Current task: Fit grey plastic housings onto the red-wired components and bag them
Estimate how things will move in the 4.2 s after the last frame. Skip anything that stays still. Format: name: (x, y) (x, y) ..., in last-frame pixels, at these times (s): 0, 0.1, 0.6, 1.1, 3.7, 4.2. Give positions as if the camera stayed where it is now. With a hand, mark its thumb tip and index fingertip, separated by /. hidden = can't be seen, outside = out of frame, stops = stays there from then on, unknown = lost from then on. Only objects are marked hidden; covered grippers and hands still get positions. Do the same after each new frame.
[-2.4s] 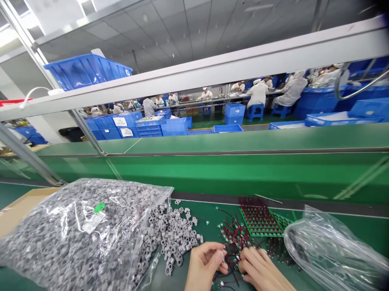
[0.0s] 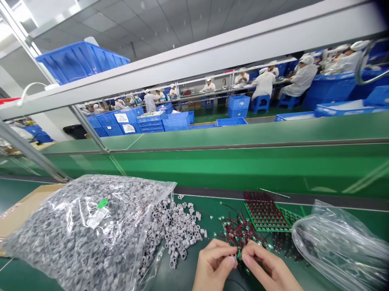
clear plastic bag: (342, 249) (342, 249) (342, 249) (342, 249) hidden (336, 240)
red-wired green component: (239, 255) (239, 256) (237, 258) (238, 263) hidden hidden
left hand: (235, 258)/(239, 251) (235, 261)/(232, 242) (236, 258)/(233, 253) (239, 263)/(240, 253) (308, 287)/(310, 265) (193, 214)/(200, 208)
right hand: (242, 253)/(247, 269) (241, 254)/(246, 269) (239, 255)/(246, 273) (236, 260)/(247, 274) unknown

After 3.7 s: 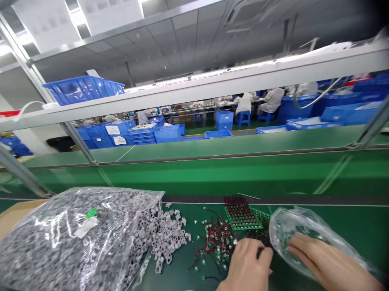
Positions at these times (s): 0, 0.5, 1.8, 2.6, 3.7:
left hand: (268, 270)/(269, 250) (179, 218)/(185, 212) (200, 233)/(205, 229) (199, 231)/(204, 231) (206, 245)/(209, 238)

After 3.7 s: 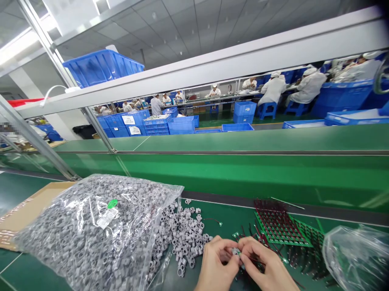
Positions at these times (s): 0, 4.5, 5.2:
left hand: (238, 259)/(241, 250) (213, 241)/(215, 236) (217, 235)/(219, 234)
right hand: (240, 252)/(247, 267) (271, 234)/(265, 237) (254, 226)/(247, 227)

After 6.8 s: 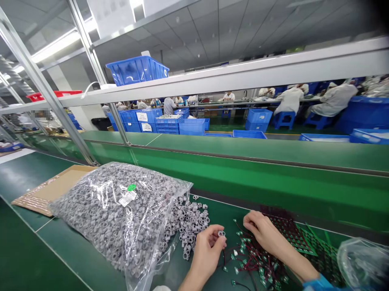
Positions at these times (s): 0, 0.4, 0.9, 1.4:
thin pale stick: (253, 223) (235, 223) hidden hidden
grey housing with red wire: (221, 234) (222, 236) (230, 246) (233, 247)
left hand: (224, 237)/(225, 230) (224, 238)/(226, 231) (230, 250)/(233, 242) (231, 250)/(238, 245)
right hand: (244, 221)/(246, 228) (238, 222)/(237, 229) (235, 244)/(242, 258) (237, 248)/(245, 259)

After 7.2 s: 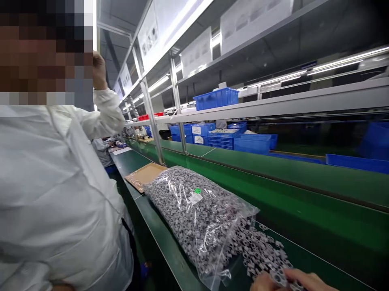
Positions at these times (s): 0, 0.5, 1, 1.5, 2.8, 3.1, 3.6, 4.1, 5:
bunch of assembled grey housings: hidden (207, 220) (168, 224) (177, 231) hidden hidden hidden hidden hidden
grey plastic housing: hidden hidden hidden (249, 290) outside outside outside outside outside

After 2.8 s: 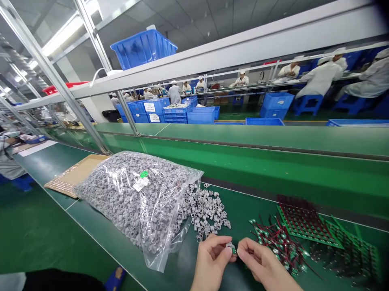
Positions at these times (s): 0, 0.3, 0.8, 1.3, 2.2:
grey plastic housing: (230, 247) (233, 248) (239, 264) (255, 290) (251, 288)
red-wired green component: (235, 251) (237, 252) (241, 267) hidden hidden
left hand: (233, 248)/(233, 240) (239, 252)/(238, 244) (245, 271)/(244, 266) (240, 279)/(245, 272) (237, 252)/(234, 239)
right hand: (236, 246)/(241, 262) (238, 246)/(243, 261) (241, 263)/(248, 275) unknown

